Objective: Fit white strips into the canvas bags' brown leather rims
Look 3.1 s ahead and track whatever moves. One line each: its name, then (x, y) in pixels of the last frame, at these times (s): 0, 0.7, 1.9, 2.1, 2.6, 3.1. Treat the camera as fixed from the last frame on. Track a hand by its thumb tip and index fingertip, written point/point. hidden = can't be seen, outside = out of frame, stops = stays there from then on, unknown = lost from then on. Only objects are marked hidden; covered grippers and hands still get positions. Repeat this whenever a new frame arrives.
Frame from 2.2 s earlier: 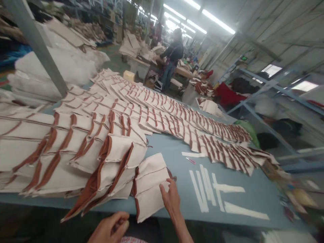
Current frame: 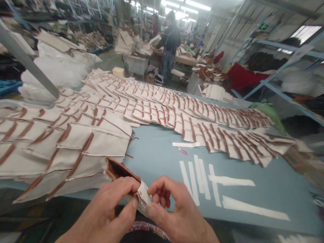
cream canvas bag with brown leather rim: (131, 184) (129, 183) (132, 214) (132, 217) (135, 205) (128, 228)
left hand: (138, 201)/(139, 206) (138, 195)/(131, 210) (133, 179)/(131, 201) (134, 190)/(133, 212) (117, 215)/(121, 219) (118, 204)/(113, 220)
right hand: (142, 209)/(147, 202) (136, 195)/(145, 202) (142, 194)/(140, 194) (143, 198)/(146, 181) (113, 231)/(132, 200) (119, 217)/(137, 214)

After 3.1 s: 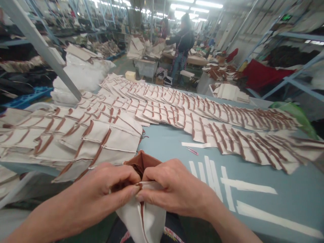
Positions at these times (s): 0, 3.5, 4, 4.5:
cream canvas bag with brown leather rim: (142, 209) (174, 186) (177, 184) (162, 183)
right hand: (136, 197)/(152, 196) (200, 222)/(184, 214) (214, 230)/(200, 199) (172, 204)/(176, 206)

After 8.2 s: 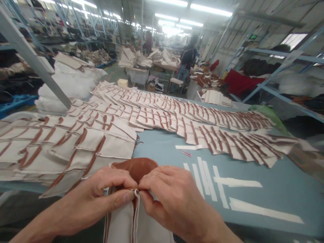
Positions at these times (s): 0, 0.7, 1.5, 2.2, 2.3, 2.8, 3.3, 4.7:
cream canvas bag with brown leather rim: (137, 215) (142, 215) (156, 224) (154, 225) (155, 224) (159, 227) (158, 218) (150, 222)
left hand: (135, 192)/(132, 202) (136, 186)/(133, 199) (141, 176)/(144, 190) unknown
right hand: (140, 188)/(141, 201) (153, 186)/(153, 193) (157, 187)/(166, 191) (153, 185)/(161, 201) (152, 188)/(160, 201) (159, 198)/(164, 209) (156, 193)/(158, 206) (146, 201)/(157, 204)

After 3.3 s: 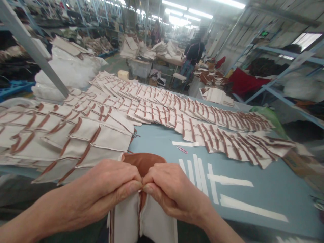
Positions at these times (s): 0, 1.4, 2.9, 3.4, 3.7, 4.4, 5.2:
cream canvas bag with brown leather rim: (143, 209) (136, 212) (138, 235) outside outside (123, 239) (122, 232)
left hand: (136, 183)/(127, 199) (129, 186)/(125, 200) (138, 201)/(132, 209) (134, 211)/(129, 229) (124, 202)/(118, 221) (127, 200)/(122, 217) (127, 185)/(128, 194)
right hand: (143, 185)/(145, 198) (133, 192)/(145, 196) (160, 179)/(157, 187) (146, 208)/(148, 218) (141, 208)/(143, 218) (142, 201)/(137, 207) (144, 187)/(139, 190)

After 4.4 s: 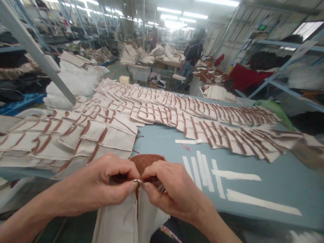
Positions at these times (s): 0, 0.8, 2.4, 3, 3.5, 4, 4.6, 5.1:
cream canvas bag with brown leather rim: (133, 211) (132, 208) (157, 202) (146, 199) (143, 196) (139, 184) (145, 170) (144, 171)
left hand: (135, 182)/(131, 196) (134, 172)/(135, 180) (135, 189)/(150, 190) (148, 177)/(140, 189) (141, 174)/(131, 188) (144, 159)/(129, 170) (134, 138)/(137, 163) (145, 148)/(136, 161)
right hand: (147, 182)/(143, 187) (148, 173)/(144, 175) (156, 190)/(159, 188) (159, 185)/(159, 185) (142, 180)/(154, 179) (147, 166)/(159, 174) (165, 149)/(172, 163) (160, 147)/(164, 161)

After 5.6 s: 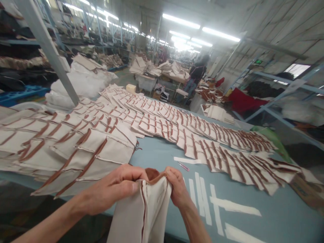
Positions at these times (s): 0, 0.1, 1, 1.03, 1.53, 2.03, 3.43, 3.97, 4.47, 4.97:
cream canvas bag with brown leather rim: (142, 212) (141, 213) (131, 227) (130, 230) (131, 235) (133, 234) (143, 228) (135, 232) outside (140, 226)
left hand: (150, 187)/(135, 195) (149, 188)/(135, 196) (136, 202)/(125, 220) (136, 202)/(124, 221) (133, 210)/(118, 234) (133, 211)/(127, 225) (142, 199)/(130, 219) (145, 196)/(125, 209) (139, 206)/(132, 217) (144, 184)/(136, 192)
right hand: (165, 170)/(167, 184) (164, 170)/(166, 184) (144, 201)/(149, 202) (142, 205)/(147, 205) (138, 215)/(137, 225) (151, 205)/(147, 215) (148, 203)/(153, 213) (142, 190)/(146, 198) (140, 197)/(145, 202) (133, 177)/(144, 178)

